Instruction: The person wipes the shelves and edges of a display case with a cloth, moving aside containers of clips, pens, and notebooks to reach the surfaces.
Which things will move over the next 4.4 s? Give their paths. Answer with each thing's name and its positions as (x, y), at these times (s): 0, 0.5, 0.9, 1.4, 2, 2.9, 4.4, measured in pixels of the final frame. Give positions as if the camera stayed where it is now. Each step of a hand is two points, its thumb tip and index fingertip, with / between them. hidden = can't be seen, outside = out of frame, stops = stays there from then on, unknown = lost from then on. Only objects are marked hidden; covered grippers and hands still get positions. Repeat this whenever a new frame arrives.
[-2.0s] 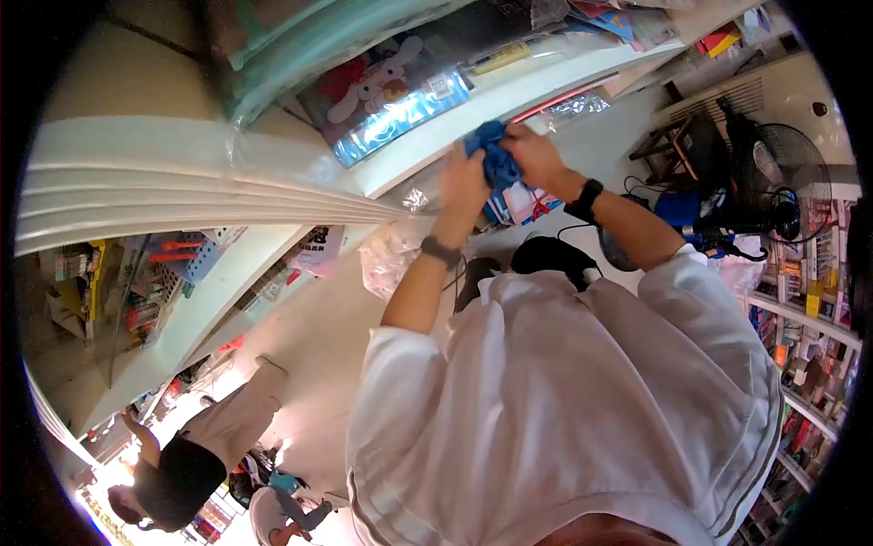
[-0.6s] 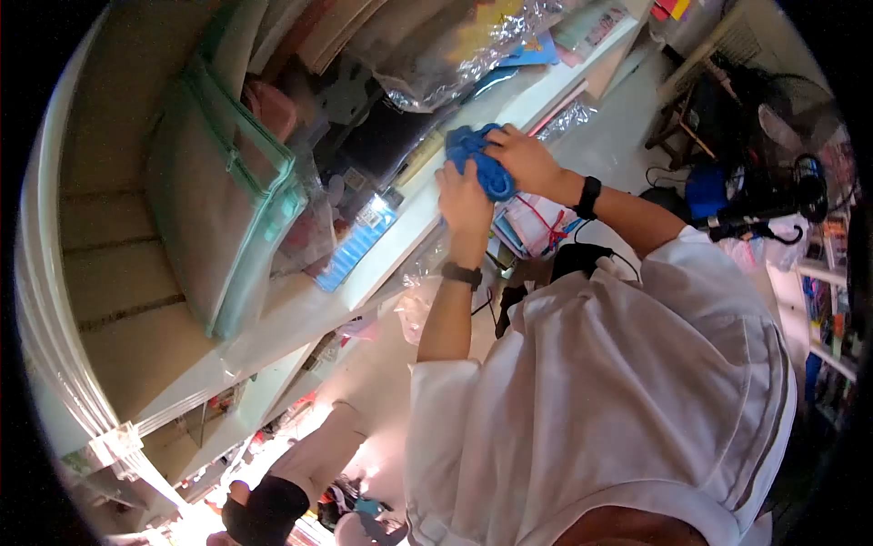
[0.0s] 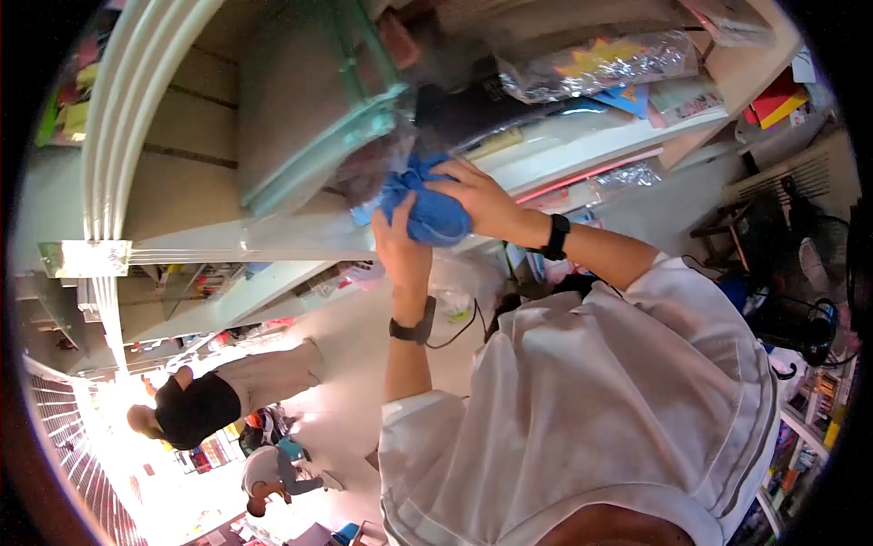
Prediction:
blue cloth: (426, 202) (402, 189) (419, 193) (410, 195) (276, 291) (278, 270) (285, 287)
left hand: (423, 221)/(414, 193) (386, 192)/(371, 168) (405, 194)/(393, 167) (378, 184)/(374, 165) (297, 305)/(269, 295) (286, 266)/(272, 268) (289, 286)/(274, 274)
right hand: (449, 211)/(429, 186) (391, 173)/(382, 159) (419, 173)/(415, 163) (409, 163)/(400, 152) (288, 312)/(260, 313) (292, 278)/(270, 267) (291, 298)/(281, 280)

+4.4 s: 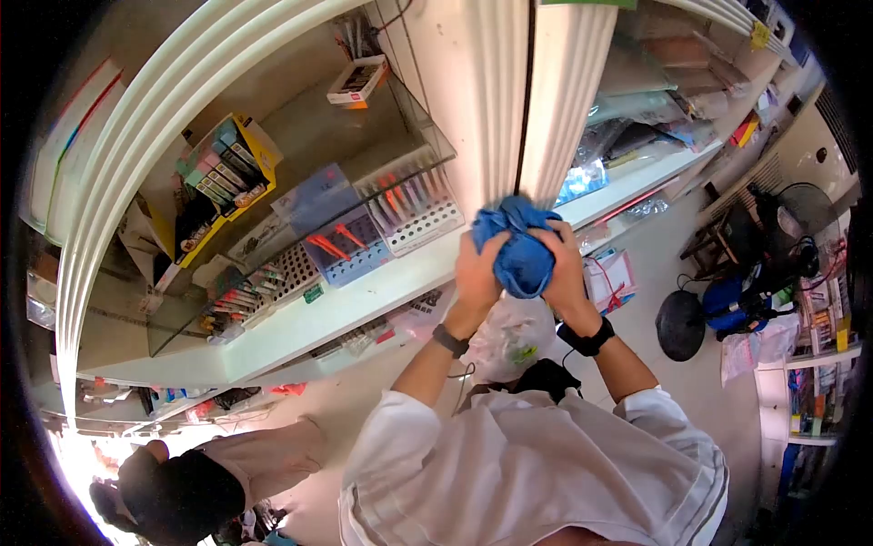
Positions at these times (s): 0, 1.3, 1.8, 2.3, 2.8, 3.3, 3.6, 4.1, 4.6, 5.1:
blue cloth: (518, 246) (407, 204) (371, 224) (201, 324) (163, 355) (273, 259) (259, 272) (270, 255) (320, 230) (395, 182)
left hand: (507, 252)/(504, 228) (410, 219)/(406, 187) (349, 245)/(350, 214) (201, 321)/(193, 308) (165, 346)/(157, 344) (252, 247)/(247, 227) (243, 264)/(238, 239) (236, 239)/(226, 209) (288, 246)/(278, 208) (356, 162)/(359, 133)
right hand: (524, 262)/(529, 229) (421, 210)/(406, 177) (398, 219)/(370, 186) (214, 321)/(202, 306) (177, 352)/(172, 341) (277, 250)/(278, 227) (274, 292)/(261, 253) (286, 232)/(281, 214) (338, 208)/(319, 190) (403, 137)/(398, 132)

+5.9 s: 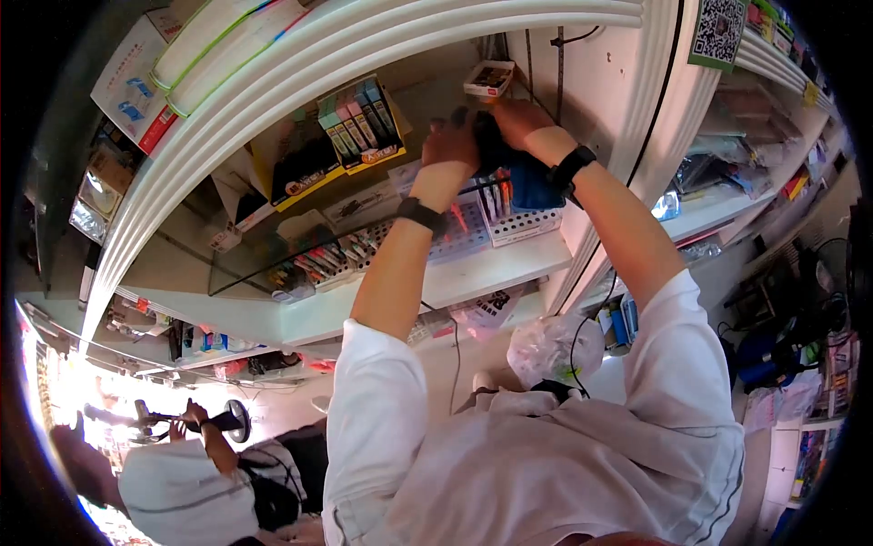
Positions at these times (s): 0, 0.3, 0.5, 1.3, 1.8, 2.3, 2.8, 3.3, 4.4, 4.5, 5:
blue cloth: (511, 160) (508, 179) (504, 201) (476, 276) (454, 295) (428, 298) (487, 286) (440, 296) (662, 228) (645, 222) (654, 211)
left hand: (471, 144)/(472, 116) (474, 185)/(480, 142) (468, 220)/(484, 176) (469, 300)/(465, 269) (445, 313)/(441, 291) (423, 314)/(420, 295) (479, 303)/(477, 282) (429, 310)/(430, 284) (654, 241)/(660, 215) (639, 231)/(651, 211) (643, 214)/(654, 198)
right hand: (501, 120)/(496, 117) (524, 157)/(507, 141) (525, 199)/(508, 170) (490, 285)/(485, 268) (464, 303)/(458, 284) (439, 306)/(429, 293) (499, 295)/(497, 281) (453, 304)/(443, 285) (654, 242)/(678, 215) (640, 236)/(656, 215) (650, 218)/(667, 202)

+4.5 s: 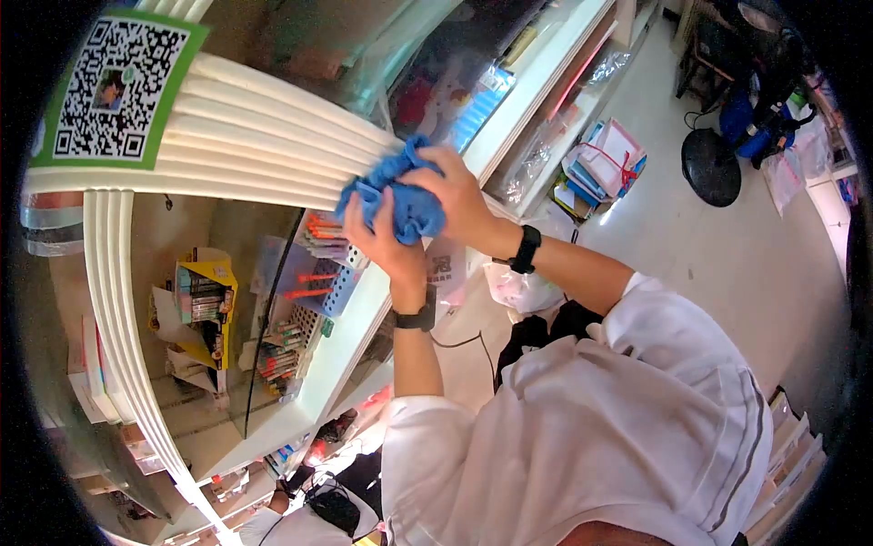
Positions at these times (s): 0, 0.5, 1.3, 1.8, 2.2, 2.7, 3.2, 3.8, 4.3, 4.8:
blue cloth: (400, 195) (381, 194) (498, 159) (553, 44) (574, 70) (545, 60) (551, 52) (589, 20) (662, 30) hidden
left hand: (406, 206)/(390, 185) (382, 200)/(362, 188) (495, 176)/(482, 146) (567, 75)/(548, 41) (581, 92)/(572, 72) (571, 90)/(547, 50) (565, 71)/(555, 37) (605, 41)/(594, 12) (667, 41)/(659, 20) unknown
right hand: (412, 208)/(403, 178) (386, 201)/(382, 174) (513, 164)/(497, 140) (564, 52)/(552, 43) (592, 78)/(579, 71) (567, 70)/(546, 47) (574, 62)/(556, 43) (613, 36)/(597, 18) (672, 39)/(659, 26) unknown

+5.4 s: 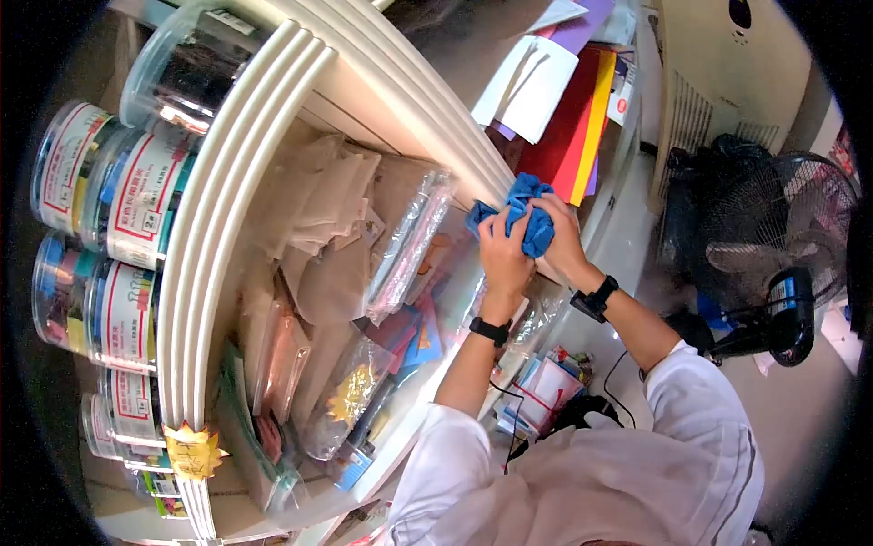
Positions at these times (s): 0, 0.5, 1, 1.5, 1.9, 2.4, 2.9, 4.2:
blue cloth: (522, 216) (538, 341) (408, 411) (406, 416) (378, 464) (387, 456) (386, 468) (382, 487)
left hand: (524, 241)/(530, 210) (529, 349)/(525, 319) (425, 420)/(398, 405) (419, 428)/(407, 418) (386, 472)/(373, 466) (399, 464)/(386, 457) (395, 476)/(385, 470) (375, 489)/(370, 477)
right hand: (530, 226)/(533, 201) (536, 333)/(534, 320) (432, 425)/(401, 398) (429, 420)/(410, 412) (390, 467)/(380, 463) (405, 457)/(394, 452) (404, 469)/(392, 466) (375, 484)/(372, 475)

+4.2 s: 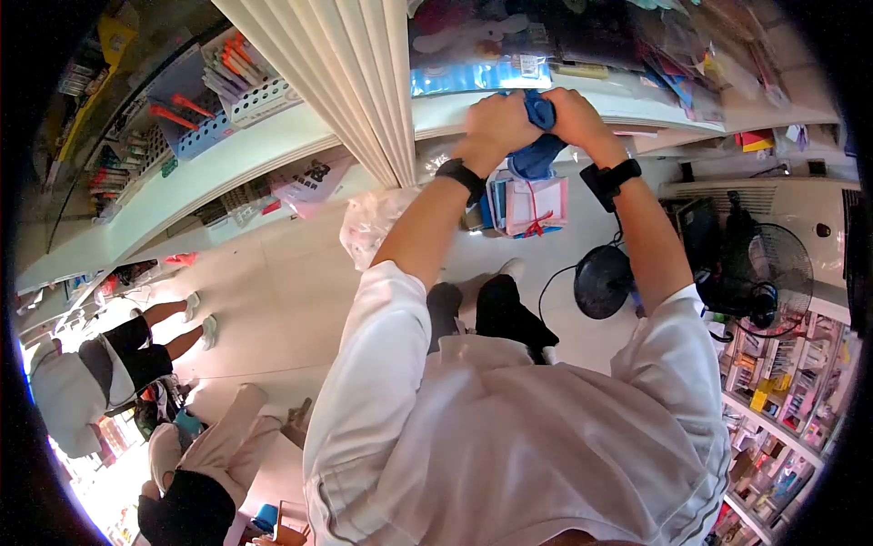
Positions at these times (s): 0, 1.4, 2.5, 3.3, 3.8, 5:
blue cloth: (537, 132) (577, 126) (659, 113) (364, 74) (268, 73) (194, 1)
left hand: (541, 126)/(521, 105) (574, 136)/(571, 108) (600, 154)/(675, 141) (352, 110)/(345, 66) (291, 108)/(223, 51) (223, 38)/outside
right hand: (536, 120)/(539, 106) (584, 130)/(582, 115) (656, 153)/(720, 76) (396, 103)/(381, 42) (299, 108)/(275, 19) (218, 28)/outside

